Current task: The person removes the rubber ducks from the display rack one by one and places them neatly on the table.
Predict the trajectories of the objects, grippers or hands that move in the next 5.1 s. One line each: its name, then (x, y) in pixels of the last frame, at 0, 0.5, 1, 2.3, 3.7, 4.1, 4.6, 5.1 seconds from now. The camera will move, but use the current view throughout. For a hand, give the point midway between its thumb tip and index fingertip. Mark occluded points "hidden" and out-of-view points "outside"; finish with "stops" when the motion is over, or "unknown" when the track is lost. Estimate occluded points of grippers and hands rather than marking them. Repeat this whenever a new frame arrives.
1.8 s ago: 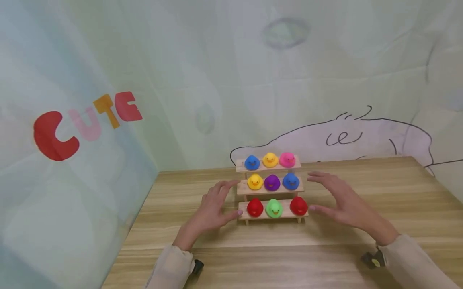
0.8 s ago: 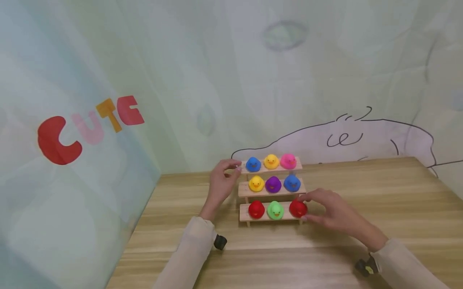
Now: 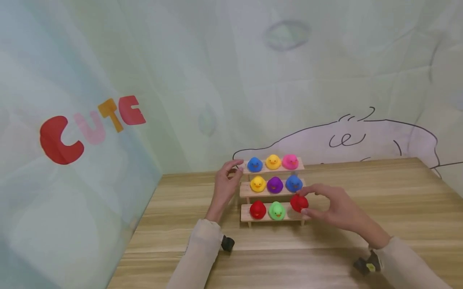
red rubber duck: (299, 202) (313, 184) (320, 175) (320, 188) stops
pink rubber duck: (290, 162) (290, 162) (290, 162) (290, 162) (289, 161) (297, 159) (321, 160) (333, 176)
right hand: (292, 202) (305, 184) (310, 176) (308, 181) (280, 162) (288, 158) (312, 160) (322, 174)

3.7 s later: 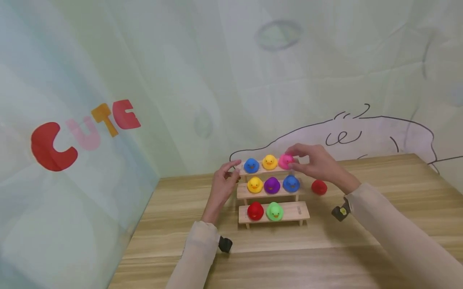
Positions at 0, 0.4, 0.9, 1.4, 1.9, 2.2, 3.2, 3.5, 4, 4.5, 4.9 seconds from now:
pink rubber duck: (286, 161) (293, 158) (318, 159) (330, 175) (334, 184) stops
yellow rubber duck: (270, 162) (270, 162) (270, 162) (270, 162) (270, 162) (270, 162) (270, 162) (270, 162) (268, 162) (269, 162) (283, 151)
right hand: (277, 162) (285, 158) (309, 159) (320, 173) (322, 182) (321, 184) (276, 158) (265, 158) (259, 161) (258, 161) (274, 152)

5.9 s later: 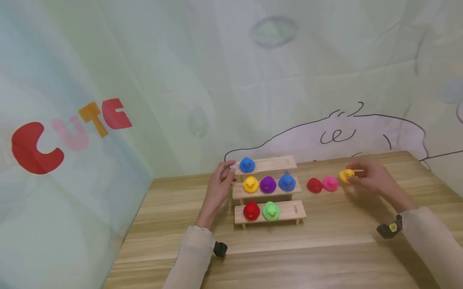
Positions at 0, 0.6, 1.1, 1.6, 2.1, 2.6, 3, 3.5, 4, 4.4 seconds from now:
yellow rubber duck: (347, 175) (346, 182) (341, 184) stops
right hand: (335, 173) (334, 180) (332, 177) (300, 159) (281, 154) (282, 155) (281, 157) (279, 158) (271, 156) (247, 157)

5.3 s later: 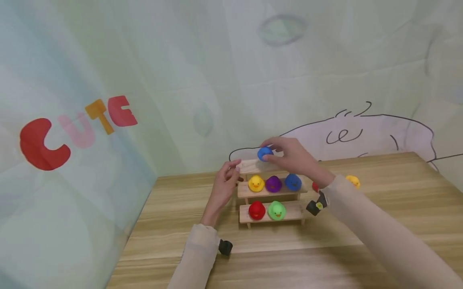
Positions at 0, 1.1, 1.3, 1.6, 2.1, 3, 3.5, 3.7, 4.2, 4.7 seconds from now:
blue rubber duck: (265, 154) (323, 191) (323, 198) (325, 199) stops
green rubber duck: (276, 211) (276, 211) (276, 211) (276, 211) (276, 211) (276, 211) (278, 208) (286, 202) (329, 184) (343, 195)
right hand: (253, 153) (309, 190) (310, 197) (312, 199) (302, 191) (265, 211) (267, 208) (277, 202) (318, 185) (331, 194)

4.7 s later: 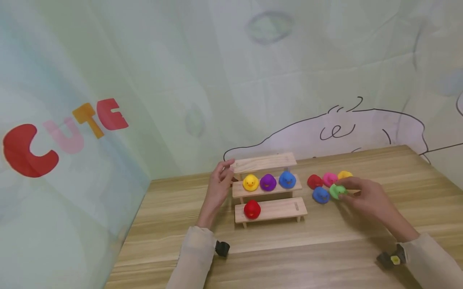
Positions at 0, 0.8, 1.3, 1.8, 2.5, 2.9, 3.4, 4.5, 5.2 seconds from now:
red rubber duck: (252, 210) (252, 210) (252, 210) (252, 209) (321, 189) (353, 183) (355, 191) stops
right hand: (326, 190) (288, 191) (246, 206) (241, 208) (309, 187) (344, 181) (346, 190) (282, 178) (281, 178)

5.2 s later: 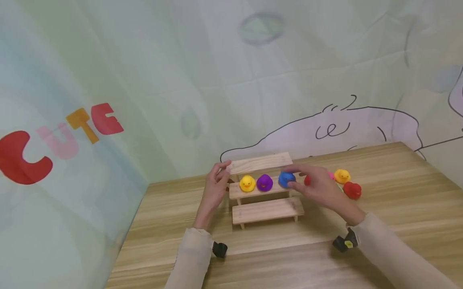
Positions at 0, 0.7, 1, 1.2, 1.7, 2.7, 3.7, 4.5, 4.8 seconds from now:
blue rubber duck: (287, 180) (315, 192) (319, 205) (321, 208) (321, 209) hidden (322, 209) stops
purple rubber duck: (264, 183) (264, 183) (264, 183) (264, 183) (264, 183) (264, 183) (305, 178) (339, 199) (342, 208)
right hand: (277, 178) (305, 191) (308, 204) (309, 207) (309, 206) (253, 182) (296, 178) (330, 199) (333, 206)

